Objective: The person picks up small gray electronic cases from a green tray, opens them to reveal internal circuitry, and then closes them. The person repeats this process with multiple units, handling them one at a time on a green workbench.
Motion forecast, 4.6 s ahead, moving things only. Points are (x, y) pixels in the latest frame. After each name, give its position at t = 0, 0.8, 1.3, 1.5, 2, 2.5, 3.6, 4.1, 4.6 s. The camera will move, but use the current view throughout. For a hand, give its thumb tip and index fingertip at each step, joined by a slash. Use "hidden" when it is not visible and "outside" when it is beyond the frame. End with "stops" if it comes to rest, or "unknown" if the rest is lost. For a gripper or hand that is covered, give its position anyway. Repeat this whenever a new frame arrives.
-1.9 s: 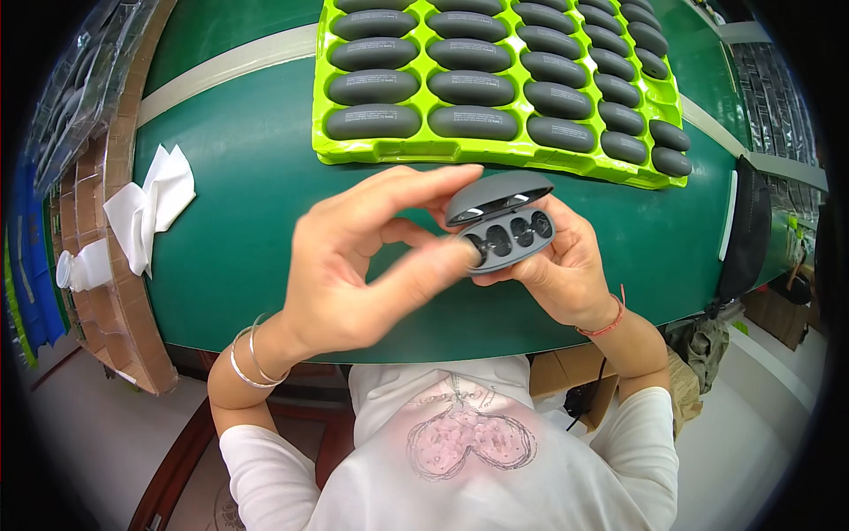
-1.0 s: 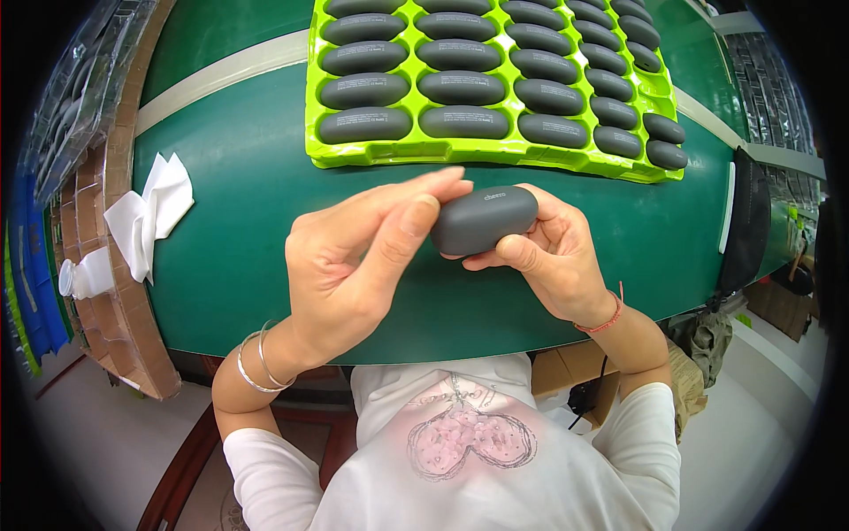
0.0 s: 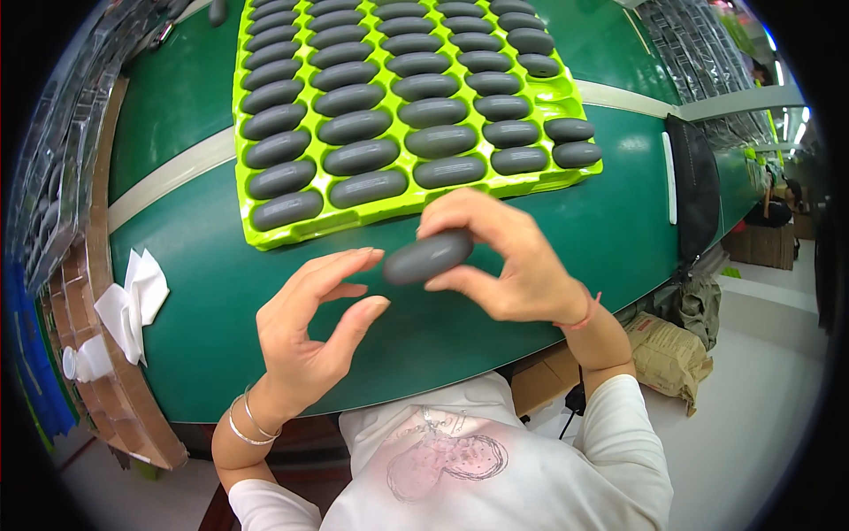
gray earbud charging case: (427, 256) (557, 108) stops
gray lidded case insert with circuit board: hidden hidden (156, 33) (156, 33) (156, 33) (162, 37) (372, 261) (380, 265) (390, 288)
left hand: (377, 298)/(368, 252) (371, 292)/(382, 264) (370, 284)/(381, 270) (298, 224)/(308, 215) (178, 57)/(171, 54) (173, 42)/(150, 46) (396, 290)/(370, 231) (393, 289)/(378, 235) (382, 298)/(382, 256)
right hand: (437, 279)/(432, 230) (570, 109)/(560, 92) (552, 112)/(549, 88) (438, 250)/(429, 228) (418, 293)/(406, 280) (413, 290)/(402, 275) (433, 252)/(393, 224) (423, 270)/(398, 222) (427, 300)/(399, 252)

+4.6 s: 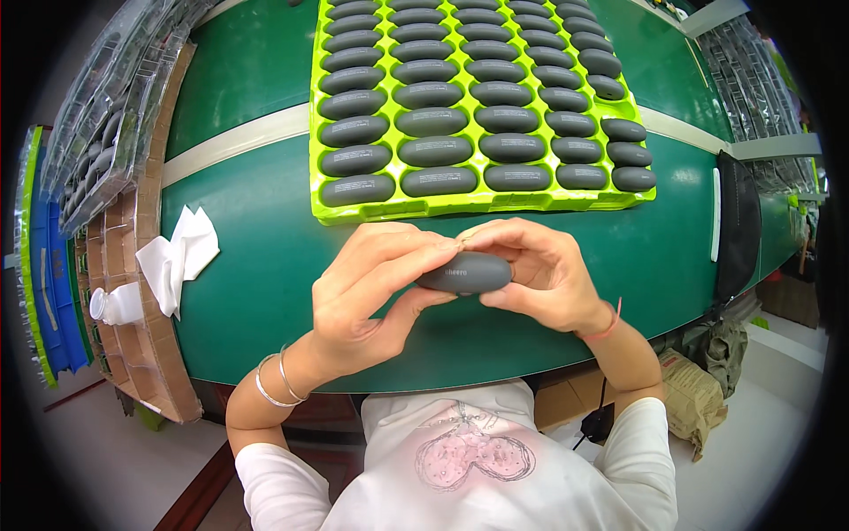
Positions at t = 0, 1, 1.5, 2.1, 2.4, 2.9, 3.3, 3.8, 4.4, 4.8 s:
gray lidded case insert with circuit board: (463, 273) (454, 282) (451, 283) (451, 281) (451, 264) (455, 284) (459, 286) (469, 316) (458, 309) (456, 305)
left hand: (440, 287)/(451, 245) (423, 286)/(441, 251) (425, 279)/(437, 255) (427, 283)/(444, 244) (433, 298)/(438, 241) (422, 280)/(442, 262) (422, 285)/(441, 265) (435, 306)/(450, 288) (436, 329)/(440, 270) (440, 316)/(445, 264)
right hand: (483, 295)/(464, 245) (481, 310)/(460, 273) (480, 316)/(452, 271) (483, 311)/(467, 282) (480, 287)/(472, 257) (471, 308)/(481, 271) (472, 312)/(484, 272) (480, 330)/(498, 310) (490, 316)/(508, 328) (483, 314)/(497, 320)

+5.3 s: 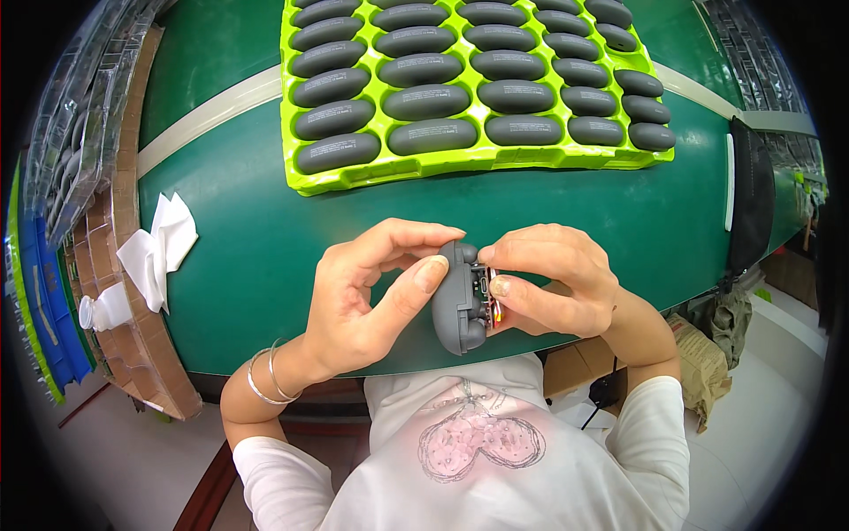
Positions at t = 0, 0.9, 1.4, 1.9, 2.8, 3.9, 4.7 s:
gray lidded case insert with circuit board: (463, 296) (457, 292) (461, 296) (460, 290) (446, 254) (446, 252) (442, 236)
left hand: (439, 269)/(451, 234) (433, 261)/(448, 231) (430, 263)/(442, 236) (419, 249)/(438, 235) (446, 283)/(427, 193) (440, 295)/(433, 214) (438, 262)/(422, 216)
right hand: (478, 309)/(495, 283) (470, 309)/(493, 277) (473, 306)/(492, 273) (471, 300)/(485, 266) (481, 258)/(476, 239) (475, 289)/(473, 224) (637, 47)/(631, 28)

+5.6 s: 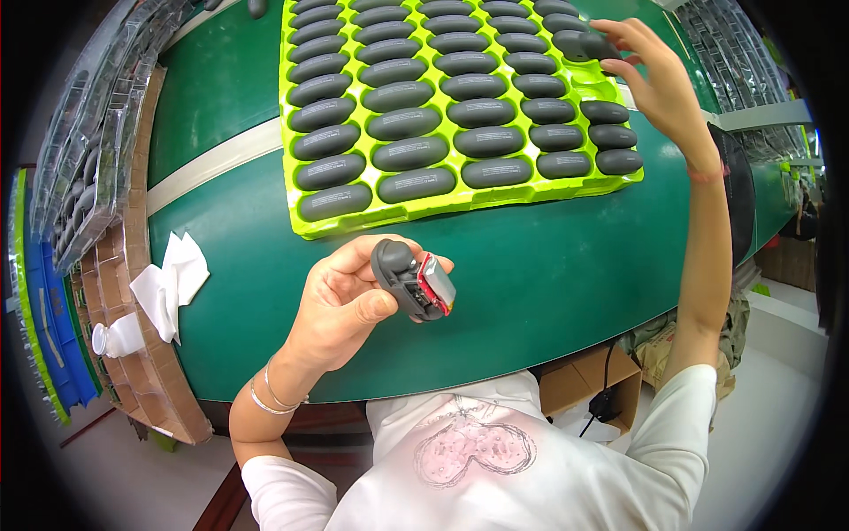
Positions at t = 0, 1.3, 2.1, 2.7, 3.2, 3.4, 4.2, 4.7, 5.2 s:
gray lidded case insert with circuit board: (410, 279) (400, 261) (402, 264) (379, 270) (384, 298) (392, 301) (386, 281) (379, 269) (409, 262)
gray hollow case shell: (593, 46) (455, 270) (464, 292) (455, 286) (454, 277) (449, 281) (461, 318) (471, 326) (453, 272)
left hand: (393, 301)/(409, 247) (380, 269)/(394, 224) (390, 290)/(391, 227) (342, 286)/(387, 224) (373, 341)/(389, 261) (371, 332)/(395, 257) (356, 300)/(394, 234) (350, 279)/(384, 221) (395, 273)/(398, 222)
right hand: (605, 65)/(595, 30) (471, 294)/(448, 218) (472, 290)/(455, 255) (457, 313)/(456, 252) (468, 292)/(458, 238) (467, 284)/(458, 241) (459, 328)/(462, 332) (473, 328)/(470, 317) (463, 283)/(446, 221)

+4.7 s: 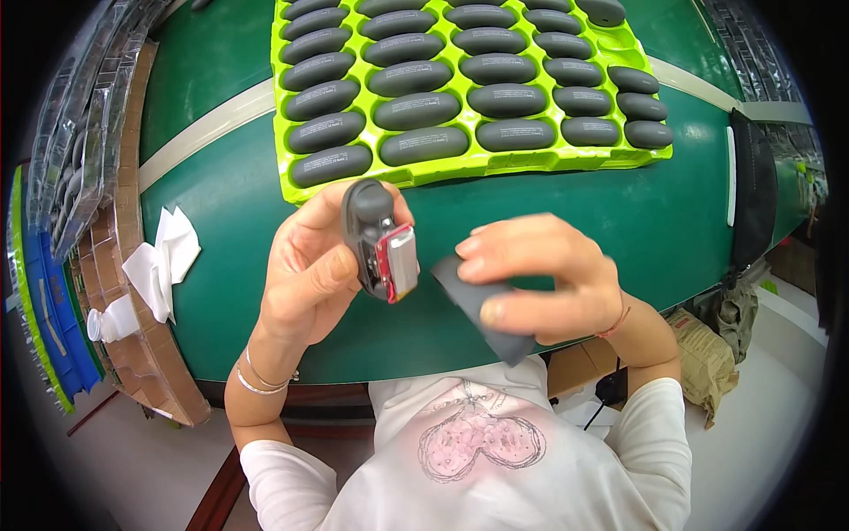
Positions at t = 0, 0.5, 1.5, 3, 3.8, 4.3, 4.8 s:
gray lidded case insert with circuit board: (378, 242) (414, 234) (426, 238) (431, 235) (426, 232) (441, 246) (437, 242)
gray hollow case shell: (483, 308) (466, 247) (463, 244) (470, 238) (464, 245) (475, 256) (475, 258)
left hand: (341, 254)/(386, 186) (397, 247)/(402, 187) (424, 264)/(404, 205) (429, 263)/(410, 204) (422, 258)/(400, 191) (433, 271)/(421, 211) (434, 268)/(416, 209)
right hand: (486, 312)/(485, 301) (476, 260)/(457, 187) (462, 279)/(452, 202) (467, 268)/(457, 199) (465, 283)/(448, 209) (460, 290)/(448, 213) (456, 290)/(451, 234)

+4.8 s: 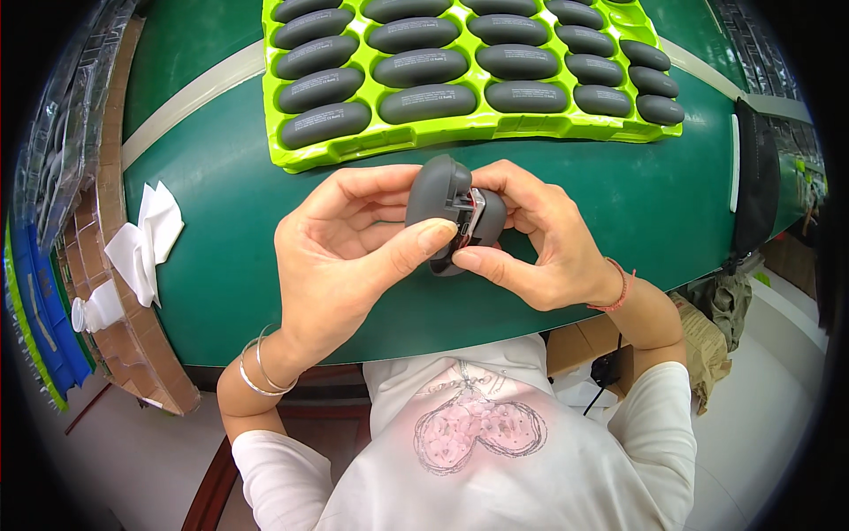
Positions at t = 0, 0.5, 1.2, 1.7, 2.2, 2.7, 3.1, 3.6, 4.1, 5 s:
gray lidded case insert with circuit board: (442, 207) (439, 194) (442, 206) (442, 209) (440, 208) (443, 207) (441, 210) (437, 211) (436, 211) (416, 189)
gray hollow case shell: (482, 226) (493, 198) (484, 209) (485, 207) (486, 204) (486, 205) (485, 208) (479, 209) (479, 210) (475, 229)
left hand: (439, 235)/(418, 170) (433, 228)/(415, 167) (440, 241)/(425, 175) (437, 246)/(420, 173) (436, 246)/(421, 176) (440, 246)/(424, 180) (436, 247)/(424, 180) (439, 249)/(423, 182) (441, 246)/(420, 177) (413, 212)/(397, 143)
right hand: (461, 261)/(456, 199) (474, 242)/(463, 168) (466, 248)/(456, 178) (467, 244)/(462, 177) (470, 240)/(460, 175) (468, 239)/(456, 175) (468, 242)/(453, 177) (466, 240)/(451, 175) (471, 239)/(454, 173) (464, 240)/(455, 192)

